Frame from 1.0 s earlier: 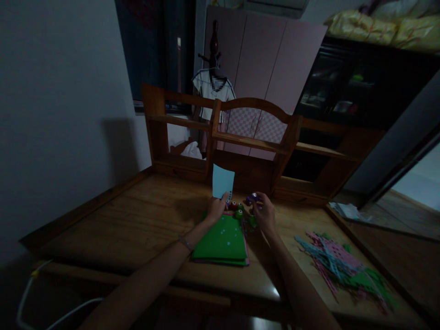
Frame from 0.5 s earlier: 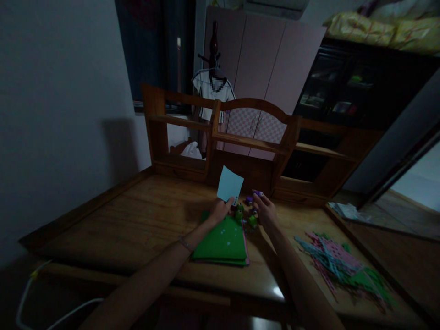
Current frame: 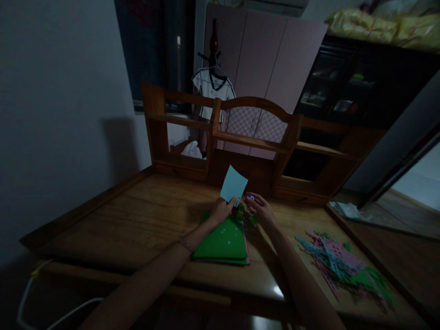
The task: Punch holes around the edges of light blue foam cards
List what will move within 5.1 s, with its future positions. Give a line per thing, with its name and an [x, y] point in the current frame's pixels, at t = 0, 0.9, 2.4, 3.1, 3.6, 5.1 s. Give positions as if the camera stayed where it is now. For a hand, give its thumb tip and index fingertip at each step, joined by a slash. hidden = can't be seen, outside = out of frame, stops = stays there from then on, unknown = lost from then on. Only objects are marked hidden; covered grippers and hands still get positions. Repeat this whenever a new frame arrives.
light blue foam card: [234, 185] [237, 186] [241, 191] [241, 192] [242, 190] [235, 183]
purple craft punch: [251, 198] [247, 203] [244, 204] [244, 206] [242, 206] [249, 201]
right hand: [250, 200]/[249, 195] [248, 199]/[246, 201] [247, 201]/[247, 208] [247, 202]/[246, 207] [246, 202]/[245, 207] [255, 195]/[248, 202]

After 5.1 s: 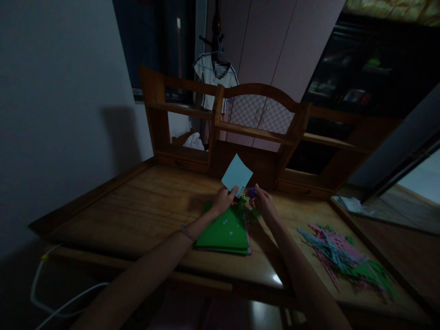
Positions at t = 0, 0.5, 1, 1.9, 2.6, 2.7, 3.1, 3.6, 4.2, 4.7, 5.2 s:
right hand: [258, 187]/[251, 194] [264, 183]/[252, 190] [265, 183]/[253, 193] [258, 186]/[253, 194] [260, 186]/[255, 188] [261, 185]/[255, 188] [260, 185]/[254, 187] [261, 185]/[254, 186] [253, 190]/[249, 191] stops

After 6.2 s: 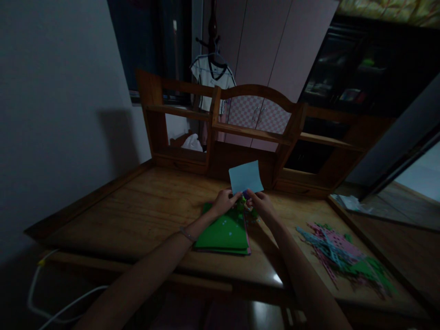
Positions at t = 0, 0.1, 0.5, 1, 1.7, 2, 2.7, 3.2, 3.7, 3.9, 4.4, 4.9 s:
light blue foam card: [246, 178] [247, 179] [247, 179] [248, 181] [247, 179] [245, 179] [240, 177] [237, 176] [232, 174] [229, 173] [228, 173] [235, 176]
purple craft punch: [246, 193] [246, 194] [245, 194] [246, 195] [246, 196] [245, 197] [250, 193] [256, 190] [250, 192] [248, 195] [247, 200] [247, 200]
left hand: [242, 194]/[239, 200] [242, 194]/[239, 200] [242, 194]/[240, 200] [243, 195]/[241, 199] [244, 196]/[239, 203] [242, 194]/[238, 203] [238, 190]/[238, 198] [236, 188]/[235, 199] [232, 185]/[231, 199] [230, 184]/[229, 197] [229, 184]/[229, 197] [231, 184]/[234, 198]
right hand: [249, 191]/[248, 197] [248, 191]/[248, 197] [248, 193]/[248, 200] [248, 192]/[248, 200] [248, 193]/[251, 201] [248, 194]/[251, 201] [255, 188]/[252, 194] [264, 185]/[256, 196] [255, 190]/[254, 188] [251, 194]/[252, 191] [250, 199]/[248, 195] [251, 193]/[248, 191]

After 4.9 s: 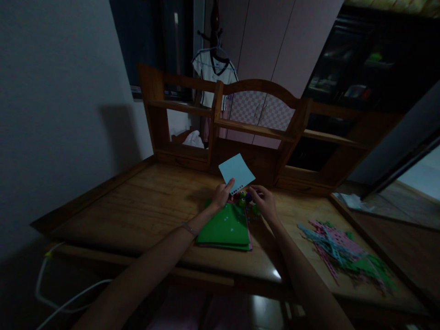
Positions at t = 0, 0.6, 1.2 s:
light blue foam card: [237, 173] [243, 176] [250, 173]
left hand: [233, 180]/[236, 195] [238, 184]/[237, 196] [233, 190]/[236, 183]
right hand: [253, 190]/[250, 188] [254, 187]/[253, 193] [259, 186]/[259, 192]

